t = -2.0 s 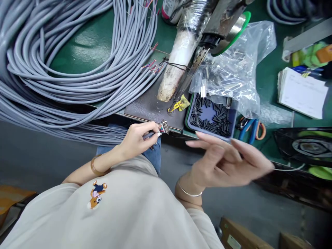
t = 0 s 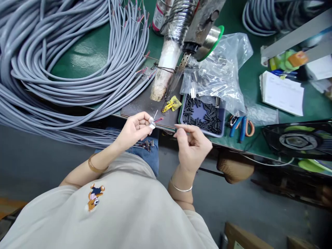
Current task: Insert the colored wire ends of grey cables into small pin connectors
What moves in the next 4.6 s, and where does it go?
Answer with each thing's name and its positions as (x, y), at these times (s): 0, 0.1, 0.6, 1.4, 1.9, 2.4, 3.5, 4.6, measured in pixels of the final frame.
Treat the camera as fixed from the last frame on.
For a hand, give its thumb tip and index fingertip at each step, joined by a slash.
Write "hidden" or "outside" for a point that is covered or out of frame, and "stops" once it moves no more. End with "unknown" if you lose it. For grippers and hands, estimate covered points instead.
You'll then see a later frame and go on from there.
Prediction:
thin silver solder wire: (181, 118) (178, 115) (172, 114) (173, 114) (174, 115) (176, 117) (174, 116) (171, 114)
left hand: (158, 128)/(152, 125) (158, 128)/(151, 125) (159, 129)/(153, 129) (158, 126)/(148, 126) (159, 126)/(148, 126) (157, 128)/(150, 127) (157, 123)/(152, 132) (158, 129)/(156, 132)
right hand: (178, 129)/(174, 128) (169, 127)/(166, 126) (161, 125)/(159, 126) (165, 125)/(163, 119) (162, 126)/(161, 124) (166, 129)/(165, 128) (165, 127)/(161, 131) (161, 127)/(161, 129)

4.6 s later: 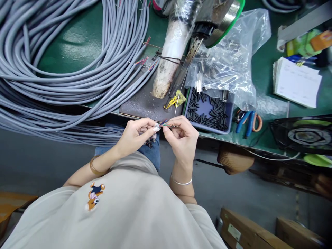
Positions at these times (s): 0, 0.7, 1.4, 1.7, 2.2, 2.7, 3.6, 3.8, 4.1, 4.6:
thin silver solder wire: (175, 112) (177, 112) (177, 113) (175, 113) (175, 113) (179, 115) (183, 119) (181, 120) (187, 122) (178, 125)
right hand: (164, 126)/(164, 128) (163, 125)/(165, 130) (164, 126)/(165, 130) (163, 126)/(164, 130) (164, 128)/(166, 131) (167, 127)/(167, 133) (171, 131)/(168, 128) (164, 133)/(161, 132) (177, 132)/(176, 130) (156, 137)/(154, 142)

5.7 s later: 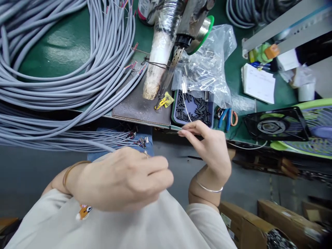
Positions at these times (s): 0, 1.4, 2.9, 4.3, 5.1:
grey cable with colored wire ends: (143, 156) (152, 125) (151, 114) stops
small metal pin connector: hidden (177, 124) (160, 112) (159, 111) (157, 113)
thin silver solder wire: (188, 116) (182, 111) (172, 104) hidden hidden
left hand: (152, 171)/(151, 186) (160, 127)/(151, 128) (157, 115)/(151, 119) (154, 116)/(151, 119) (154, 118)/(150, 121)
right hand: (184, 130)/(185, 128) (181, 123)/(185, 131) (163, 119)/(164, 124) (161, 118)/(162, 122) (161, 119)/(162, 121)

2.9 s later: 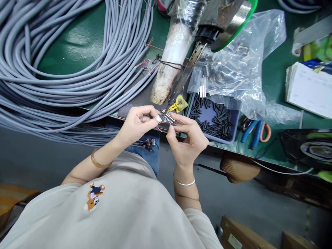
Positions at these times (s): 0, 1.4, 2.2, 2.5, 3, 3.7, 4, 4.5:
thin silver solder wire: (183, 111) hidden hidden hidden (178, 110) (182, 112) (191, 124) (181, 114)
left hand: (163, 121)/(156, 124) (160, 121)/(157, 125) (161, 124)/(155, 126) (158, 122)/(155, 126) (160, 121)/(156, 124) (162, 126)/(155, 124) (161, 130)/(153, 127) (159, 125)/(153, 123)
right hand: (170, 126)/(170, 132) (168, 125)/(169, 130) (168, 125)/(169, 128) (168, 125)/(168, 130) (167, 123)/(167, 127) (169, 125)/(169, 130) (200, 137)/(206, 130) (169, 130)/(170, 133)

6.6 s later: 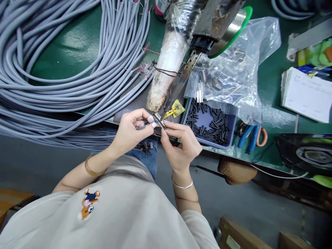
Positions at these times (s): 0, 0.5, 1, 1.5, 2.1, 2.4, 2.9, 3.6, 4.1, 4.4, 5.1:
grey cable with colored wire ends: (153, 123) (153, 123) (154, 122) (153, 122) (153, 122) (153, 123) (149, 133) (151, 138) (152, 137) (152, 134) (152, 125)
small metal pin connector: (159, 121) (159, 121) (160, 120) (159, 120) (159, 120) (159, 121) (158, 127) (159, 133) (159, 132) (159, 127) (159, 120)
thin silver solder wire: (172, 118) (172, 118) (172, 119) (173, 118) (172, 117) (171, 118) (189, 128) (178, 129) (176, 124) (175, 124) (171, 118)
left hand: (157, 127)/(151, 125) (158, 126)/(151, 125) (158, 125)/(152, 124) (160, 127)/(152, 125) (158, 125)/(151, 124) (160, 126)/(152, 125) (152, 138)/(151, 131) (155, 141)/(155, 138) (154, 141)/(158, 138) (153, 137)/(155, 138) (153, 127)/(152, 130)
right hand: (163, 130)/(164, 135) (163, 130)/(164, 134) (162, 130)/(163, 133) (163, 128)/(164, 132) (162, 128)/(163, 130) (162, 130)/(162, 133) (195, 146)/(210, 143) (159, 142)/(160, 148) (170, 139)/(173, 143) (164, 136)/(165, 139) (163, 131)/(164, 135)

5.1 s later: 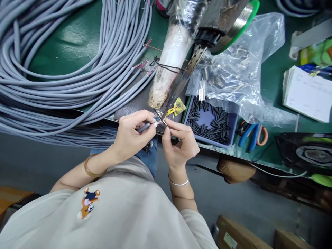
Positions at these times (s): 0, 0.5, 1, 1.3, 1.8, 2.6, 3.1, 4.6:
grey cable with colored wire ends: (154, 123) (154, 122) (154, 122) (154, 120) (155, 120) (149, 141) (149, 150) (154, 120)
small metal pin connector: (160, 118) (160, 119) (160, 117) (159, 115) (161, 116) (160, 141) (160, 144) (161, 117)
thin silver solder wire: (173, 116) (173, 117) (173, 116) (174, 116) (174, 115) (177, 130) (170, 127) (176, 114)
left hand: (154, 125)/(154, 128) (156, 125)/(154, 127) (154, 125)/(152, 127) (154, 122)/(151, 124) (155, 122)/(154, 124) (156, 143)/(152, 140) (153, 153)/(152, 155) (157, 124)/(151, 124)
right hand: (165, 129)/(166, 133) (163, 129)/(164, 135) (163, 128)/(163, 133) (162, 126)/(162, 130) (161, 127)/(162, 129) (160, 144)/(163, 147) (162, 139)/(165, 143) (165, 129)/(166, 133)

